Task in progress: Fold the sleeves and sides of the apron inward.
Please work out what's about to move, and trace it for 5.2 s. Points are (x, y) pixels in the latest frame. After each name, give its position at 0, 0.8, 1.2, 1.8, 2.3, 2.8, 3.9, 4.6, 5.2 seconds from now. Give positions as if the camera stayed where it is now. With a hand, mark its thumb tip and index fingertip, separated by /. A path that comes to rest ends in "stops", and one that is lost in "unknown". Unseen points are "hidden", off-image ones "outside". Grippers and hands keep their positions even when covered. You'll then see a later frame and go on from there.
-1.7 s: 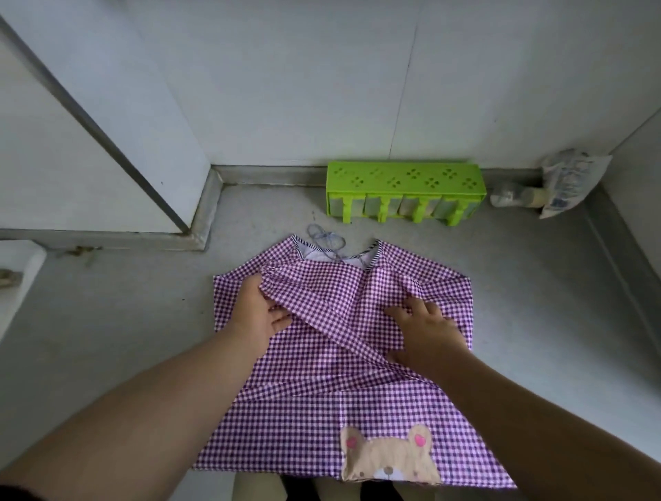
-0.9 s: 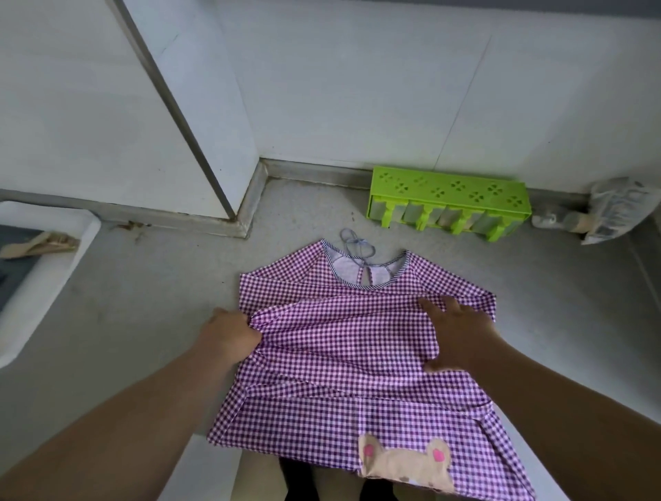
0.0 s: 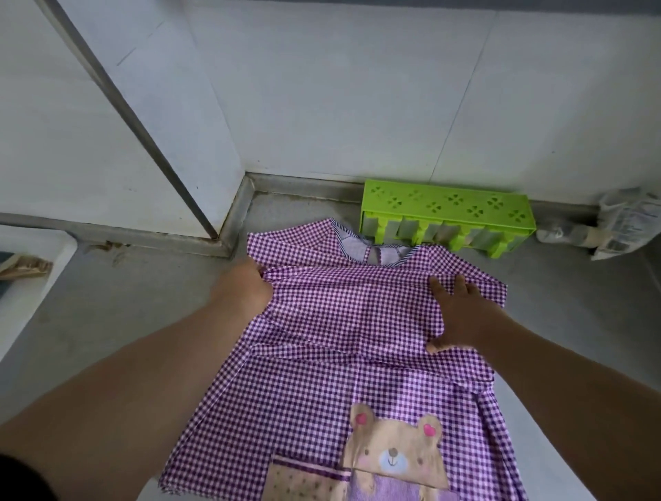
purple gingham apron: (359, 356) (357, 366) (357, 370) (350, 402) (347, 419) (348, 442) outside outside outside
left hand: (269, 277)/(264, 273) (257, 359)/(241, 314) (230, 422)/(177, 399) (203, 489)/(192, 471) outside outside (186, 495)/(231, 495) (213, 472)/(231, 480) outside/(229, 482)
right hand: (421, 353)/(434, 270) (362, 390)/(350, 348) (371, 405)/(355, 348) outside/(327, 412) outside/(327, 413) outside outside outside outside

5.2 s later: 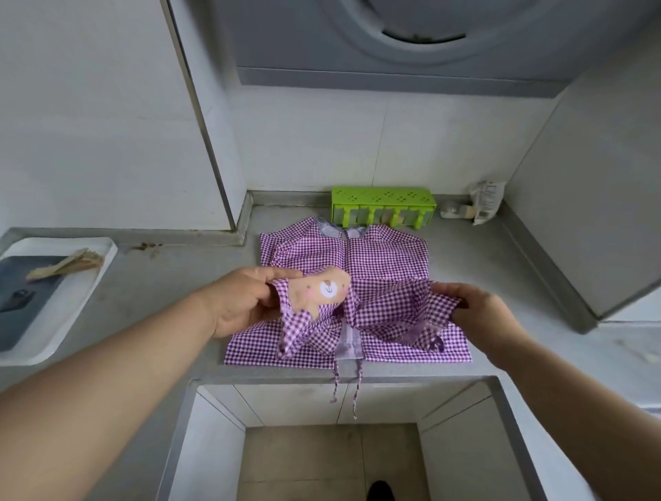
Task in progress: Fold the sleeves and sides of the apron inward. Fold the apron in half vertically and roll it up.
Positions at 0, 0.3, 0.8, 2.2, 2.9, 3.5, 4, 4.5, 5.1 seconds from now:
purple gingham apron: (351, 294) (348, 298) (350, 283) (347, 288) (348, 285) (347, 288) (348, 287) (346, 305) (338, 322)
left hand: (275, 301)/(300, 283) (270, 280)/(268, 286) (265, 229)/(267, 236) (287, 288)/(286, 282) (290, 348)/(282, 302) (272, 357)/(288, 317) (266, 347)/(294, 320) (256, 367)/(289, 348) (252, 338)/(243, 339)
right hand: (451, 315)/(430, 293) (449, 293)/(450, 283) (466, 247)/(457, 257) (361, 280)/(364, 259) (369, 342)/(376, 305) (366, 355)/(379, 305) (365, 354)/(381, 310) (404, 365)/(385, 349) (411, 343)/(406, 333)

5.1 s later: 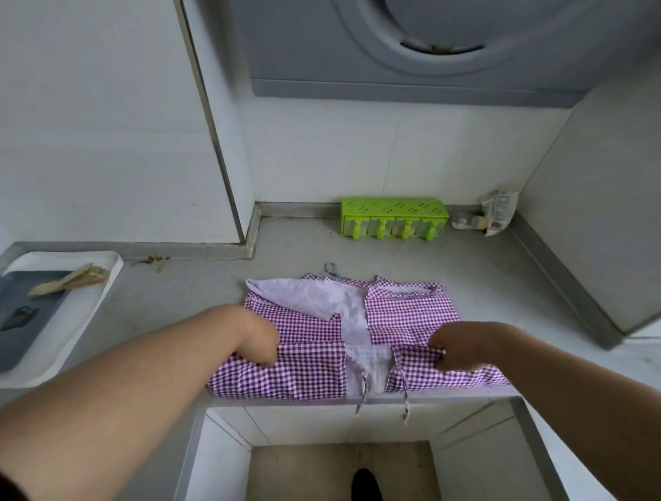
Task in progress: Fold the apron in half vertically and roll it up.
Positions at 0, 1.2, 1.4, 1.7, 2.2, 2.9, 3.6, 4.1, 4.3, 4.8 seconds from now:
purple gingham apron: (356, 341) (352, 315) (351, 318) (353, 318) (352, 315) (354, 312) (355, 312) (325, 308) (328, 306) (365, 311)
left hand: (267, 359)/(257, 360) (335, 320)/(329, 286) (334, 323)/(325, 283) (334, 324)/(327, 279) (335, 322)/(325, 280) (270, 314)/(229, 321) (281, 323)/(268, 314) (259, 279)/(262, 278) (283, 265)/(285, 263) (398, 334)/(395, 324)
right hand: (434, 364)/(428, 352) (362, 294)/(343, 278) (352, 295)/(343, 294) (356, 255)/(354, 258) (343, 291)/(328, 277) (375, 288)/(371, 278) (358, 307)/(359, 287) (385, 322)/(386, 303) (383, 330)/(384, 311) (419, 270)/(406, 304)

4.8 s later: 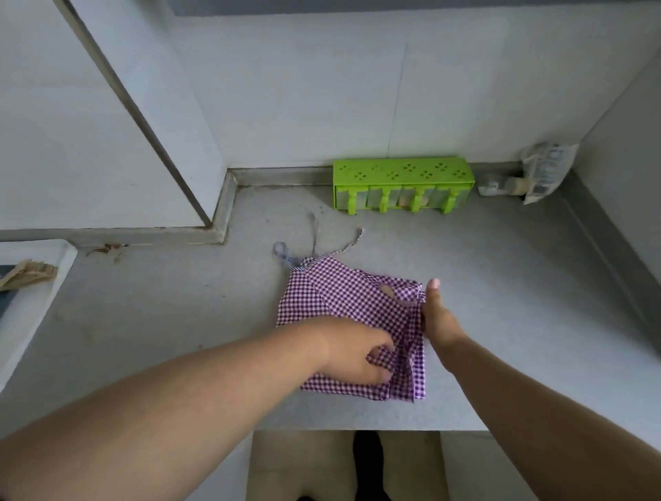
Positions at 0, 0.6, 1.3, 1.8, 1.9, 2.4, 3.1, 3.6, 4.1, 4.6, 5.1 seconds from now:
purple gingham apron: (351, 325) (347, 329) (348, 330) (343, 329) (347, 331) (350, 328) (354, 331) (358, 332) (356, 327) (355, 306) (356, 300)
left hand: (389, 370)/(388, 348) (297, 282)/(303, 277) (255, 264)/(252, 264) (315, 303)/(322, 291) (330, 322)/(339, 302) (319, 354)/(339, 283) (317, 357)/(340, 282) (315, 356)/(339, 282) (306, 342)/(338, 309) (308, 336)/(312, 330) (308, 283)/(304, 293)
right hand: (425, 273)/(409, 305) (345, 335)/(352, 297) (345, 342)/(353, 298) (354, 324)/(360, 294) (369, 316)/(371, 292) (379, 323)/(380, 285) (370, 338)/(373, 300) (390, 307)/(402, 278) (367, 386)/(358, 334) (376, 336)/(375, 333) (390, 283)/(396, 271)

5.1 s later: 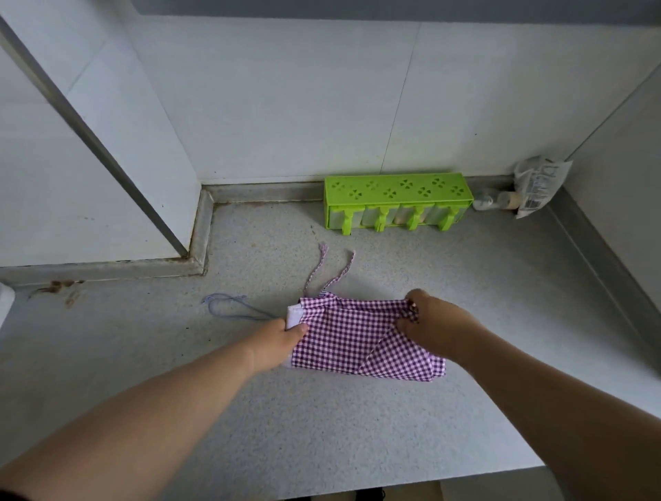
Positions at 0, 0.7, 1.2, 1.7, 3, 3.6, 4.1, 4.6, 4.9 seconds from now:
purple gingham apron: (362, 338) (355, 336) (357, 339) (358, 342) (356, 330) (366, 353) (375, 366) (357, 380) (358, 385)
left hand: (307, 321)/(300, 329) (318, 321)/(321, 290) (319, 314)/(326, 308) (319, 316)/(325, 312) (273, 317)/(276, 329) (313, 281)/(335, 291) (322, 311)/(335, 304) (389, 323)/(385, 332) (398, 338)/(383, 332)
right hand: (400, 320)/(403, 303) (372, 320)/(362, 293) (370, 306)/(361, 303) (337, 287)/(336, 285) (337, 332)/(343, 334) (370, 301)/(367, 304) (400, 313)/(394, 323) (392, 328)/(387, 351) (404, 349)/(399, 349)

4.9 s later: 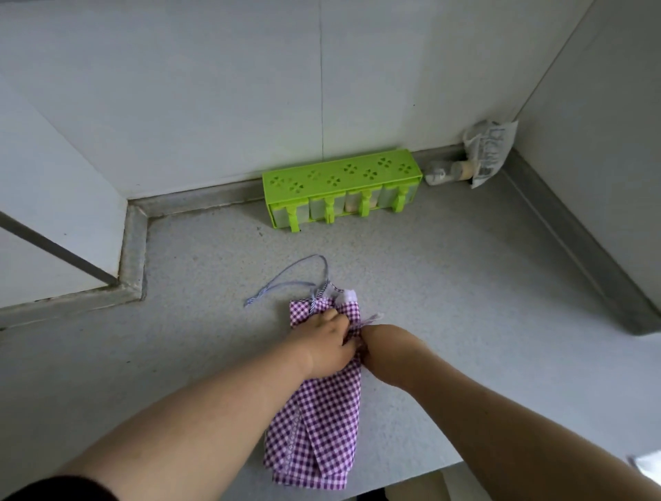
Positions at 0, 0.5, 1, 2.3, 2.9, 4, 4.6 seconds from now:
purple gingham apron: (320, 393) (327, 393) (331, 393) (329, 392) (330, 402) stops
left hand: (357, 336)/(344, 331) (361, 339)/(348, 334) (364, 350)/(369, 350) (368, 335)/(360, 336) (364, 338)/(362, 341) (367, 337)/(359, 338) (368, 337)/(357, 339)
right hand: (365, 346)/(362, 346) (385, 355)/(384, 361) (377, 334)/(382, 346) (368, 325)/(374, 321) (351, 354)/(352, 350) (372, 363)/(381, 369) (369, 349)/(379, 360)

